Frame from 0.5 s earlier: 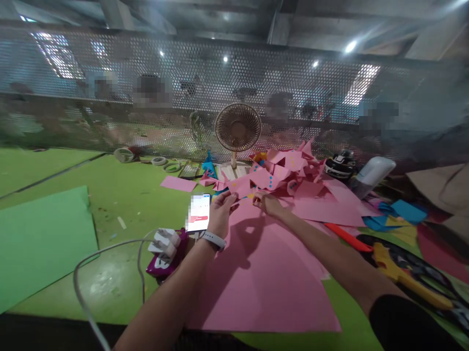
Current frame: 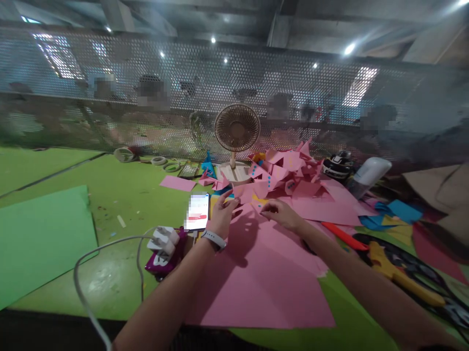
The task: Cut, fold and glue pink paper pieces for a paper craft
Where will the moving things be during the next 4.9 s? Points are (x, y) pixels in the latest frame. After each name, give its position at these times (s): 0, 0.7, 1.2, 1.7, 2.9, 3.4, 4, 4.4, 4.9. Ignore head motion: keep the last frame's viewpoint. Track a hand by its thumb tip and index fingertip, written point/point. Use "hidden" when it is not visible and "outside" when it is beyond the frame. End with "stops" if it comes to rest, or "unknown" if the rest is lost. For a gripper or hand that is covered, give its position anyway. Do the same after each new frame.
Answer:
pink paper strip: (250, 192) (258, 202) (257, 203) stops
left hand: (240, 198)/(235, 193) (255, 209)/(254, 207) (254, 209)/(253, 207) (256, 209)/(252, 205) stops
right hand: (261, 211)/(262, 212) (259, 205)/(257, 206) (266, 198)/(263, 196) (265, 200)/(262, 202) (266, 201)/(263, 206) stops

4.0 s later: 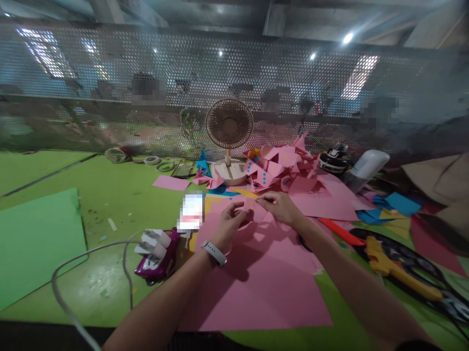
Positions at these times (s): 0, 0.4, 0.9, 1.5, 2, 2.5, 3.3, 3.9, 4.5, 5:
yellow hot glue gun: (383, 261) (383, 261) (383, 261) (383, 261) (383, 261) (383, 261) (385, 263) (389, 263) (339, 238) (285, 212)
left hand: (251, 211)/(244, 204) (252, 211)/(245, 205) (252, 211)/(245, 205) (251, 210)/(243, 204) (248, 206)/(245, 200) (243, 208)/(243, 210) (242, 206)/(236, 207) stops
right hand: (258, 201)/(256, 206) (258, 201)/(256, 206) (257, 202)/(255, 207) (255, 205)/(252, 209) (258, 200)/(255, 203) (289, 175)/(282, 175) (411, 289)/(394, 268) (411, 277)/(396, 257) unknown

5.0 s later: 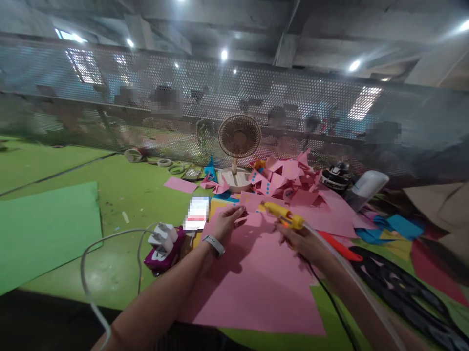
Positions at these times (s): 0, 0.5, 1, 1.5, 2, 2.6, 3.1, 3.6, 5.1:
yellow hot glue gun: (286, 216) (278, 222) (277, 221) (279, 222) (280, 222) (313, 222) (283, 225) (276, 232) (283, 231)
pink paper strip: (258, 204) (263, 204) (264, 204) (266, 205) (265, 204) (260, 206) (268, 208) stops
left hand: (245, 209)/(246, 209) (250, 211)/(251, 211) (251, 212)/(252, 211) (252, 212)/(253, 212) (252, 213)/(253, 212) (246, 209)/(246, 210) (253, 214)/(254, 215) stops
right hand: (277, 226)/(277, 228) (269, 232)/(269, 231) (268, 230)/(274, 236) (268, 232)/(274, 235) (269, 233)/(274, 236) (300, 230)/(305, 228) (271, 233)/(274, 238) (270, 239)/(275, 241) (273, 238)/(279, 241)

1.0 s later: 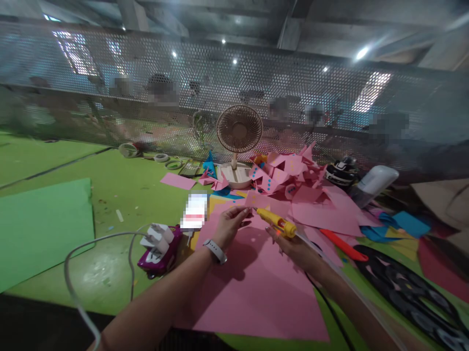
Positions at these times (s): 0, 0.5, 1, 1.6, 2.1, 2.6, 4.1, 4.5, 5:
yellow hot glue gun: (279, 222) (281, 223) (282, 223) (319, 224) (285, 227) (277, 234) (285, 233) (287, 229) (287, 228)
right hand: (269, 231)/(276, 237) (269, 233)/(275, 235) (270, 233)/(275, 237) (303, 232)/(308, 228) (272, 233)/(276, 238) (271, 240)/(276, 241) (274, 239)/(281, 242) (277, 238)/(276, 240) (277, 237)/(274, 237)

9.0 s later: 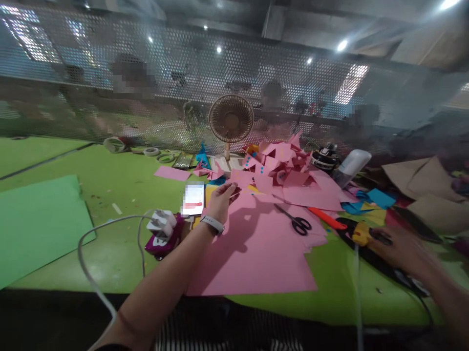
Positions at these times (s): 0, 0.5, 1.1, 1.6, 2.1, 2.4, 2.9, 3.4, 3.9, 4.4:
pink paper strip: (250, 181) (236, 171) (237, 174) (237, 176) stops
left hand: (237, 184)/(235, 184) (224, 179)/(221, 179) (224, 181)/(221, 181) (225, 182)/(223, 183) (231, 185)/(231, 185) (233, 186)/(233, 186) (236, 186)/(235, 187) stops
right hand: (363, 234)/(365, 231) (248, 203)/(246, 190) (249, 194)/(247, 193) (247, 192)/(244, 194) (240, 187)/(240, 188) (240, 182)/(241, 184) (239, 184)/(239, 185) (240, 185)/(239, 185) (243, 183)/(242, 181) (242, 184)/(242, 184)

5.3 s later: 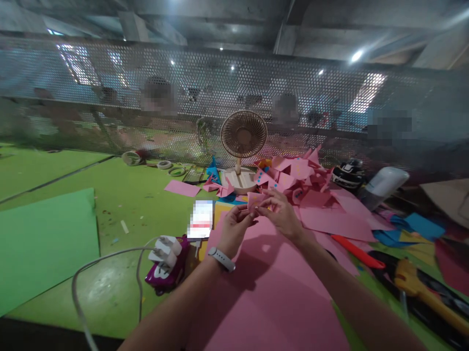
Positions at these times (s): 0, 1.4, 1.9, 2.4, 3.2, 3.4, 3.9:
pink paper strip: (256, 202) (256, 204) (257, 205) (255, 205) (257, 211) (256, 210) (267, 211)
right hand: (258, 208)/(260, 209) (265, 205)/(262, 194) (266, 205)/(262, 194) (265, 202)/(263, 193) (269, 187)/(268, 184) (298, 182)/(295, 180) (294, 217)/(292, 220)

